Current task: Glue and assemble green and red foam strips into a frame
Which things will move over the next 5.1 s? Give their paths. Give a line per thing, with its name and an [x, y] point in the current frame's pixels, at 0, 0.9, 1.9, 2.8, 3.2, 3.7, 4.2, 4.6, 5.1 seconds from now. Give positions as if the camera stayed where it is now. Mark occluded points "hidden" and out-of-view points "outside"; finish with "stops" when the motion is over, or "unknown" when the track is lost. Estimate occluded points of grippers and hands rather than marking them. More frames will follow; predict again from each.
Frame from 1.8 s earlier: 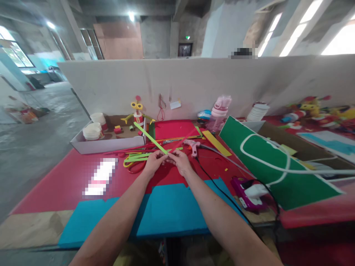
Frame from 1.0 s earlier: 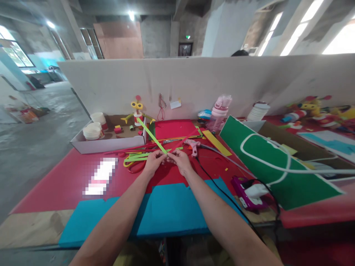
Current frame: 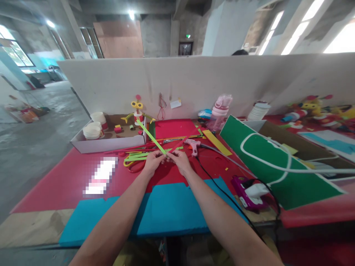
lime green foam strip: [154, 139] [155, 135] [166, 132] stops
red foam strip: [182, 142] [191, 151] [148, 160] stops

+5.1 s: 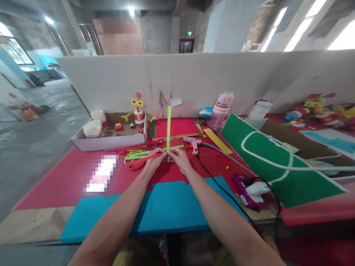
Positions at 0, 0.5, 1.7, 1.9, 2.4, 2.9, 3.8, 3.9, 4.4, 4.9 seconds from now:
lime green foam strip: [169, 129] [168, 130] [169, 129] [170, 129] [170, 130] [172, 129] [189, 139] stops
red foam strip: [147, 158] [147, 159] [148, 160] [148, 161] [148, 159] [148, 159] [159, 141] stops

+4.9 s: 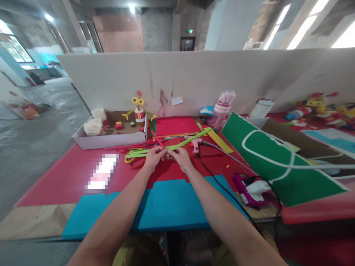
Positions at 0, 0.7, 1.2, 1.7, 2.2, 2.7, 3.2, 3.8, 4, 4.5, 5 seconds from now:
lime green foam strip: [190, 140] [189, 138] [190, 143] [189, 148] [150, 168] [150, 168] [146, 161] [144, 150] [144, 151] stops
red foam strip: [159, 140] [161, 139] [161, 139] [164, 139] [161, 135] [161, 137] [163, 137] [171, 138] stops

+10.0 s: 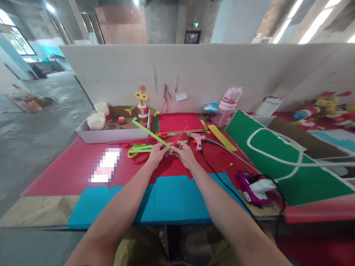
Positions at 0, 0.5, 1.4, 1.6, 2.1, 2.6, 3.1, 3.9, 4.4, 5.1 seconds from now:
lime green foam strip: [151, 134] [155, 132] [158, 130] [158, 130] [161, 128] [168, 125] [173, 126] [181, 125] [186, 128] [194, 135]
red foam strip: [180, 136] [181, 134] [189, 143] [196, 144] [155, 160] [154, 150] [150, 150] [150, 150] [150, 139] [161, 130]

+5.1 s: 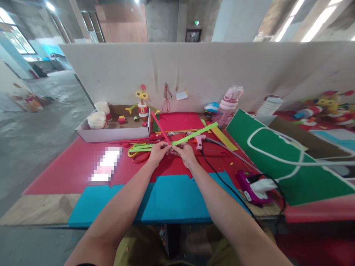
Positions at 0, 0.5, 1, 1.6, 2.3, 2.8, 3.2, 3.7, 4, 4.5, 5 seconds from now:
lime green foam strip: [195, 134] [194, 140] [196, 139] [153, 160] [152, 142] [149, 147] [153, 133] [155, 131] stops
red foam strip: [161, 129] [161, 128] [163, 126] [165, 126] [180, 123] [181, 126] [191, 133] stops

